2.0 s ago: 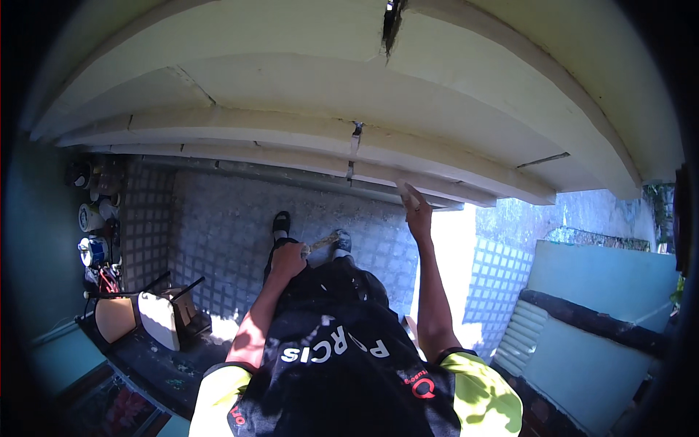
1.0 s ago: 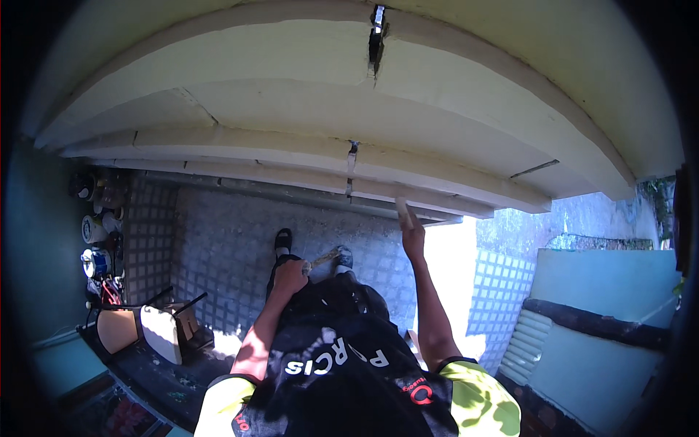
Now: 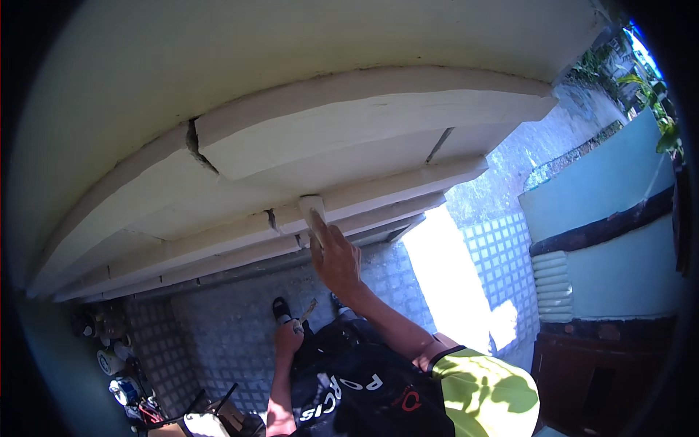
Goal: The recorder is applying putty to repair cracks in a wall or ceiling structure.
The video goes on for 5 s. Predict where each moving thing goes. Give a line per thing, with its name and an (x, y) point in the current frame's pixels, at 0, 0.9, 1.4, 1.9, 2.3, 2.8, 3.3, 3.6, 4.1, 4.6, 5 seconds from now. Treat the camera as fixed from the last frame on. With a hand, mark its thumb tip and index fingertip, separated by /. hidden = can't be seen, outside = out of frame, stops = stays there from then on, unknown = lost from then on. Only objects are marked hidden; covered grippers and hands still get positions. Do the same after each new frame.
rolled white sandpaper: (313, 217) (454, 184) (511, 185) (392, 229) (355, 245) (337, 212) (247, 261) (195, 290) (136, 267) (133, 294) (105, 286)
metal putty knife: (305, 314) (297, 315) (293, 320) (301, 314) (302, 312) (299, 315) (276, 324) (248, 346) (212, 378) (195, 379) (164, 361)
left hand: (298, 330)/(297, 325) (292, 329)/(293, 327) (293, 329)/(292, 325) (297, 327)/(295, 322) (300, 326)/(298, 321) (298, 331)/(296, 327) (279, 339)/(276, 334) (254, 358)/(252, 355) (221, 388)/(221, 385) (204, 386)/(204, 385) (171, 368)/(172, 366)
right hand: (312, 244)/(308, 217) (482, 187)/(488, 176) (506, 187)/(513, 184) (414, 223)/(413, 202) (370, 240)/(367, 216) (339, 230)/(332, 208) (265, 264)/(249, 247) (205, 286)/(191, 272) (144, 281)/(134, 269) (133, 290)/(125, 280) (114, 295)/(107, 288)

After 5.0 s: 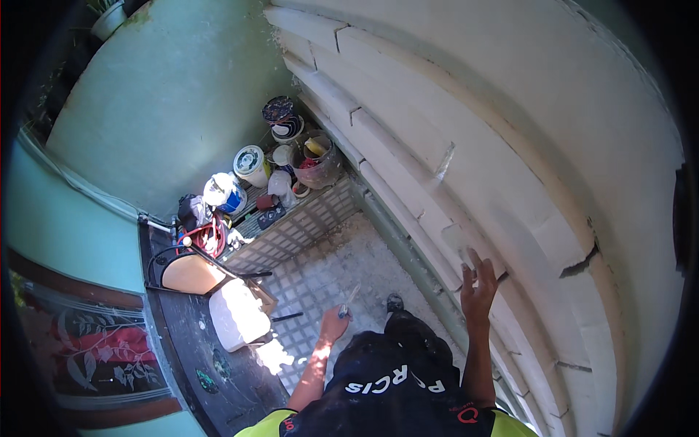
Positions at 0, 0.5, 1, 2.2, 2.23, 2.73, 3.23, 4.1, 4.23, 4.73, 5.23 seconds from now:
rolled white sandpaper: (460, 247) (433, 202) (418, 176) (499, 301) (504, 318) (431, 215) (497, 241) (541, 177) (459, 121) (317, 86) (338, 111)
metal putty knife: (348, 303) (336, 269) (305, 231) (317, 218) (318, 216) (332, 209) (333, 205) (351, 210) (341, 205) (299, 195) (276, 214)
left hand: (347, 316)/(349, 315) (333, 281)/(335, 281) (295, 243)/(296, 242) (307, 228)/(309, 229) (308, 226)/(310, 227) (322, 218)/(323, 220) (321, 214)/(327, 215) (338, 218)/(342, 218) (333, 216)/(338, 215) (304, 209)/(309, 207) (288, 223)/(293, 220)
right hand: (460, 273)/(462, 256) (438, 217)/(439, 207) (415, 191)/(420, 174) (487, 303)/(499, 291) (497, 319)/(509, 310) (423, 228)/(435, 212) (484, 250)/(508, 231) (507, 171)/(533, 159) (452, 120)/(467, 105) (327, 81)/(325, 66) (335, 119)/(336, 106)

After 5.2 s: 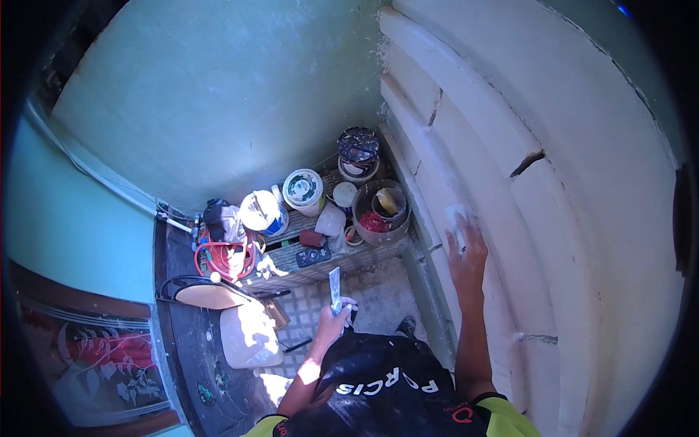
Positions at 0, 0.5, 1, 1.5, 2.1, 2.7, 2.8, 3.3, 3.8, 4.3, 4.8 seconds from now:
rolled white sandpaper: (458, 224) (455, 211) (457, 218) (448, 186) (414, 113) (387, 112) (395, 90) (351, 107) (342, 158) (310, 75) (278, 2)
metal putty knife: (335, 293) (333, 316) (327, 289) (301, 273) (299, 256) (289, 257) (292, 252) (295, 229) (322, 151) (390, 131) (388, 31)
left hand: (348, 309)/(354, 305) (351, 328)/(354, 322) (343, 304)/(347, 300) (315, 287)/(319, 282) (318, 265)/(317, 260) (306, 266)/(307, 260) (308, 263)/(309, 257) (314, 230)/(317, 226) (336, 154)/(341, 149) (332, 90)/(325, 74) (297, 7)/outside
right hand: (451, 234)/(458, 216) (448, 209)/(454, 198) (445, 222)/(449, 212) (442, 188)/(448, 177) (406, 118)/(410, 110) (388, 111)/(391, 105) (389, 99)/(391, 92) (350, 107)/(358, 104) (337, 181)/(341, 157) (379, 150)/(385, 139) (377, 46)/(387, 30)

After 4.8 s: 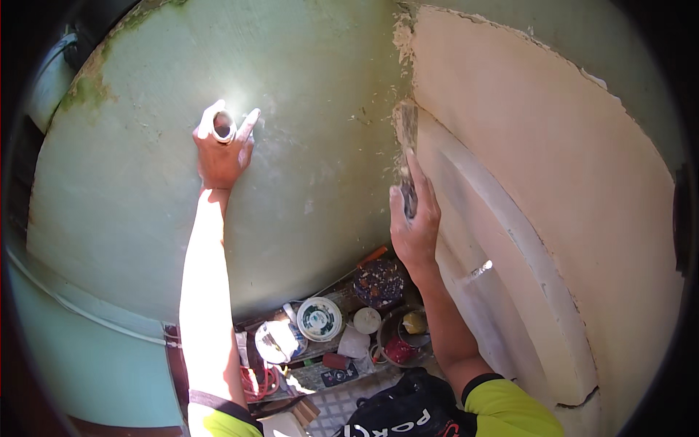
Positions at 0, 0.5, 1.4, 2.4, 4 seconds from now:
rolled white sandpaper: (223, 125) (211, 135) (213, 135) hidden hidden
metal putty knife: (408, 158) (377, 108) (381, 94) (381, 82) (391, 50)
left hand: (256, 124)/(266, 97) (248, 132)/(260, 107) (242, 137)/(252, 113) unknown
right hand: (395, 190)/(407, 156) (363, 130)/(375, 102) (372, 116)/(384, 88) (369, 100)/(385, 72) (371, 86)/(389, 60)

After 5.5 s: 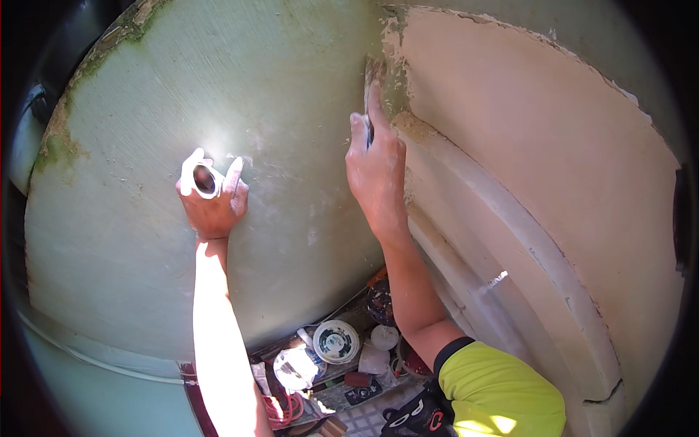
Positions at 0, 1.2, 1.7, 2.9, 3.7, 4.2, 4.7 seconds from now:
rolled white sandpaper: (205, 178) (204, 177) (217, 162) (211, 159) (204, 170) (202, 174) (200, 176)
metal putty knife: (371, 98) (377, 187) (471, 174) (405, 149) (389, 85) (395, 100) (387, 111)
right hand: (360, 116)/(379, 84) (380, 220)/(385, 174) (476, 200)/(477, 189) (422, 149)/(428, 156) (381, 114)/(391, 97) (384, 129)/(393, 108) (378, 137)/(390, 112)

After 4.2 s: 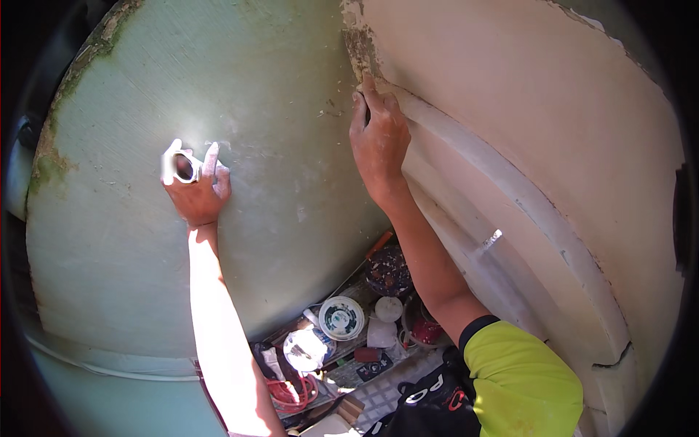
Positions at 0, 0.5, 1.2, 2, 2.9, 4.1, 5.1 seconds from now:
rolled white sandpaper: (183, 166) (180, 168) (180, 168) (185, 150) (386, 385) outside (522, 414)
metal putty knife: (363, 68) (356, 80) (351, 33) (403, 335) outside outside (458, 429)
left hand: (214, 164)/(203, 143) (213, 160)/(208, 140) (207, 162)/(207, 140) (210, 154)/(213, 132) (390, 389)/(380, 372) outside outside
right hand: (355, 97)/(362, 75) (351, 106)/(360, 80) (341, 67)/(350, 44) (410, 349)/(407, 329) outside outside (521, 414)/(521, 411)

